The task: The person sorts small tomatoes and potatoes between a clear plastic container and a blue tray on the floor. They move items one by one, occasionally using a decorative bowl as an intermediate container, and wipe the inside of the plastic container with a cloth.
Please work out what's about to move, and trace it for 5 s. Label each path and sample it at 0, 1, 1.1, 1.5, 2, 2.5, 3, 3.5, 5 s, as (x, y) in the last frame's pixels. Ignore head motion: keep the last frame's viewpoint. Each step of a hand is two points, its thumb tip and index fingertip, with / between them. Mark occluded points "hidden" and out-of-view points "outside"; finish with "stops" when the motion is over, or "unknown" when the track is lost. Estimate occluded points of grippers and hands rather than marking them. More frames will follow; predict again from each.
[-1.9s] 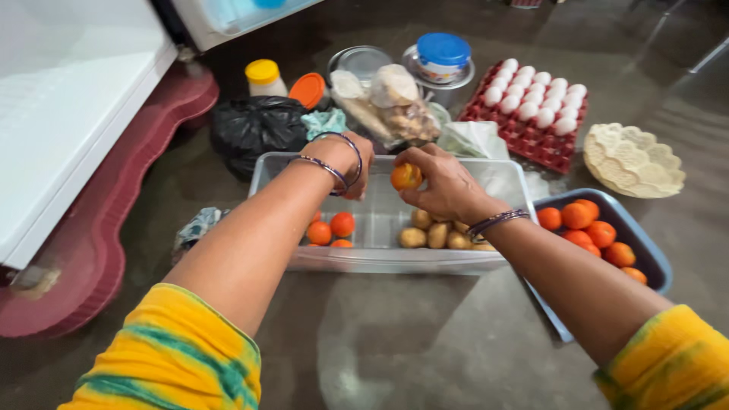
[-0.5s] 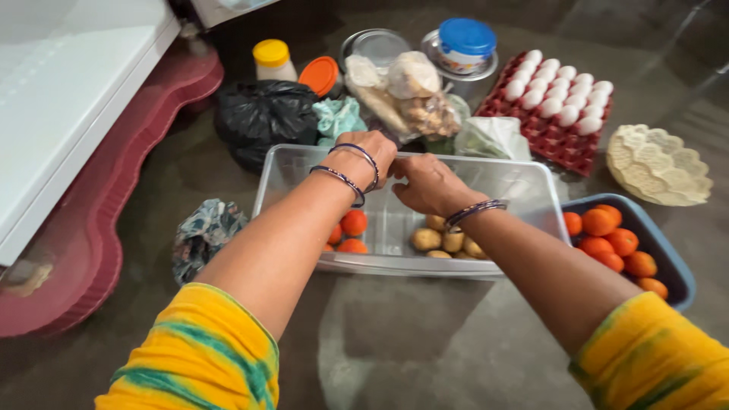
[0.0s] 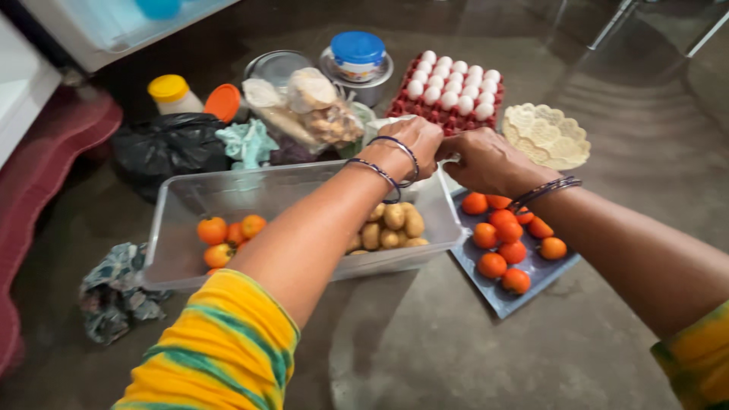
orange tomato with yellow top: (552, 247) hidden hidden hidden hidden (464, 159) (315, 221) (301, 244) hidden
red tomato: (485, 235) hidden hidden hidden hidden (422, 184) (273, 243) (271, 260) hidden
small red-orange tomato: (501, 219) hidden hidden hidden (548, 178) (433, 140) (284, 206) (292, 212) hidden
left hand: (429, 158)/(430, 150) (492, 235)/(518, 216) (492, 235)/(518, 217) (511, 221)/(518, 208) (535, 206)/(545, 163) (434, 168)/(423, 128) (296, 236)/(294, 205) (299, 227)/(294, 203) (308, 238)/(326, 229)
right hand: (453, 165)/(434, 157) (539, 246)/(549, 224) (538, 245)/(545, 222) (545, 239)/(546, 218) (525, 211)/(533, 186) (448, 170)/(454, 147) (321, 234)/(317, 213) (327, 253)/(318, 244) (340, 257)/(335, 258)

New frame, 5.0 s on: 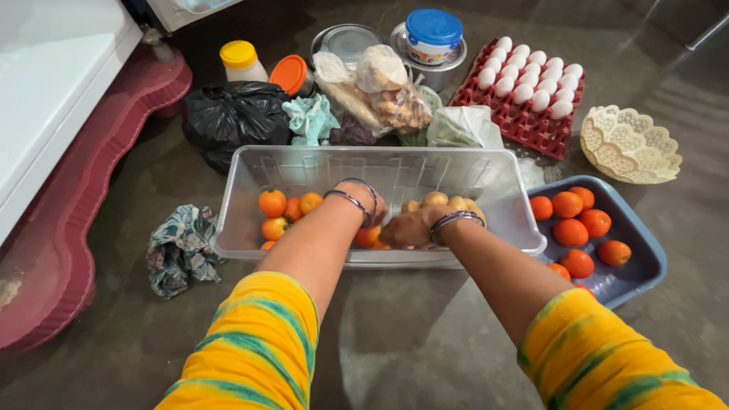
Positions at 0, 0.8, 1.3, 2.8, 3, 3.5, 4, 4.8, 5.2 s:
orange tomato: (567, 204) hidden hidden hidden (578, 211) (603, 208) (513, 193) (327, 202) (323, 206)
oval red-orange tomato: (614, 253) (614, 253) (614, 253) hidden hidden (598, 239) (543, 170) hidden hidden
red tomato: (576, 289) (576, 289) (576, 289) (576, 289) (574, 281) (629, 252) (559, 207) (411, 209) (358, 209)
left hand: (360, 223)/(378, 216) (471, 187)/(475, 175) (624, 226)/(628, 205) (580, 189)/(575, 186) (592, 191)/(578, 196) (627, 193)/(617, 201) (558, 192)/(549, 164) (338, 222)/(335, 200) (320, 226)/(327, 198)
right hand: (394, 247)/(386, 247) (482, 213)/(466, 201) (628, 240)/(610, 230) (588, 275)/(586, 259) (578, 294)/(578, 272) (610, 226)/(588, 230) (562, 161)/(526, 179) (332, 212)/(330, 222) (355, 238)/(345, 228)

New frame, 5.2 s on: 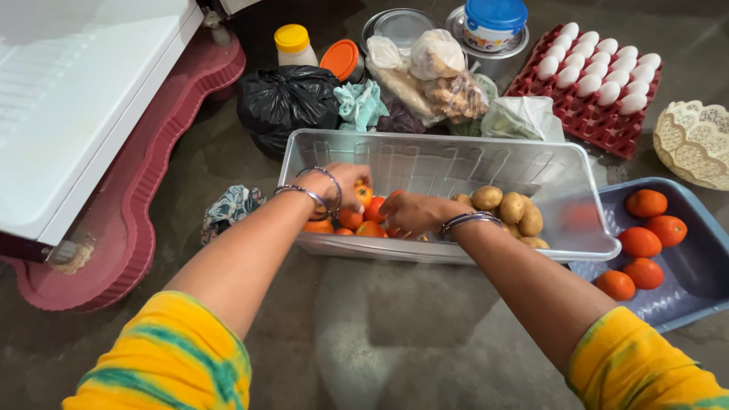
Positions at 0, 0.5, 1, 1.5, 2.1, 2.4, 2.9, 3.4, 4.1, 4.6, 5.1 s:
large red tomato: (639, 241) (639, 241) (639, 241) (639, 241) (639, 241) (639, 241) (639, 241) (639, 241) (639, 241) (639, 232) (651, 204)
left hand: (357, 214)/(365, 186) (366, 195)/(384, 182) (374, 243)/(379, 234) (370, 218)/(391, 192) (369, 220)/(369, 199) (360, 208)/(362, 190) (400, 191)/(403, 177) (596, 173)/(602, 165) (626, 280)/(641, 253) (622, 277)/(638, 245) (632, 274)/(644, 246)
right hand: (391, 228)/(382, 217) (401, 205)/(401, 188) (416, 201)/(419, 188) (416, 207)/(420, 202) (421, 200)/(416, 199) (407, 188)/(393, 177) (427, 184)/(418, 178) (618, 176)/(604, 172) (653, 263)/(640, 237) (646, 248)/(635, 217) (608, 247)/(613, 234)

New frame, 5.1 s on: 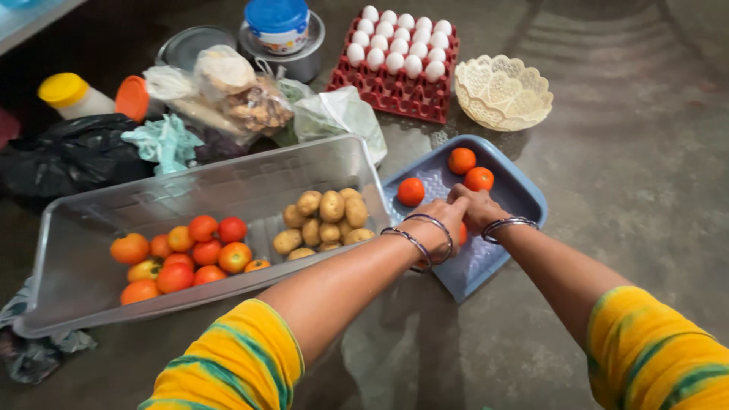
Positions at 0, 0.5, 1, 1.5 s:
round red-orange tomato: (460, 232) (424, 175) (221, 203) (148, 247)
red-orange tomato: hidden (400, 216) (202, 245) (132, 281)
large red tomato: (449, 170) (442, 139) (290, 171) (198, 238)
left hand: (450, 240)/(457, 211) (428, 199)/(426, 153) (219, 229)/(230, 179) (145, 267)/(154, 228)
right hand: (449, 214)/(453, 200) (446, 127)/(425, 139) (287, 137)/(271, 155) (182, 204)/(190, 225)

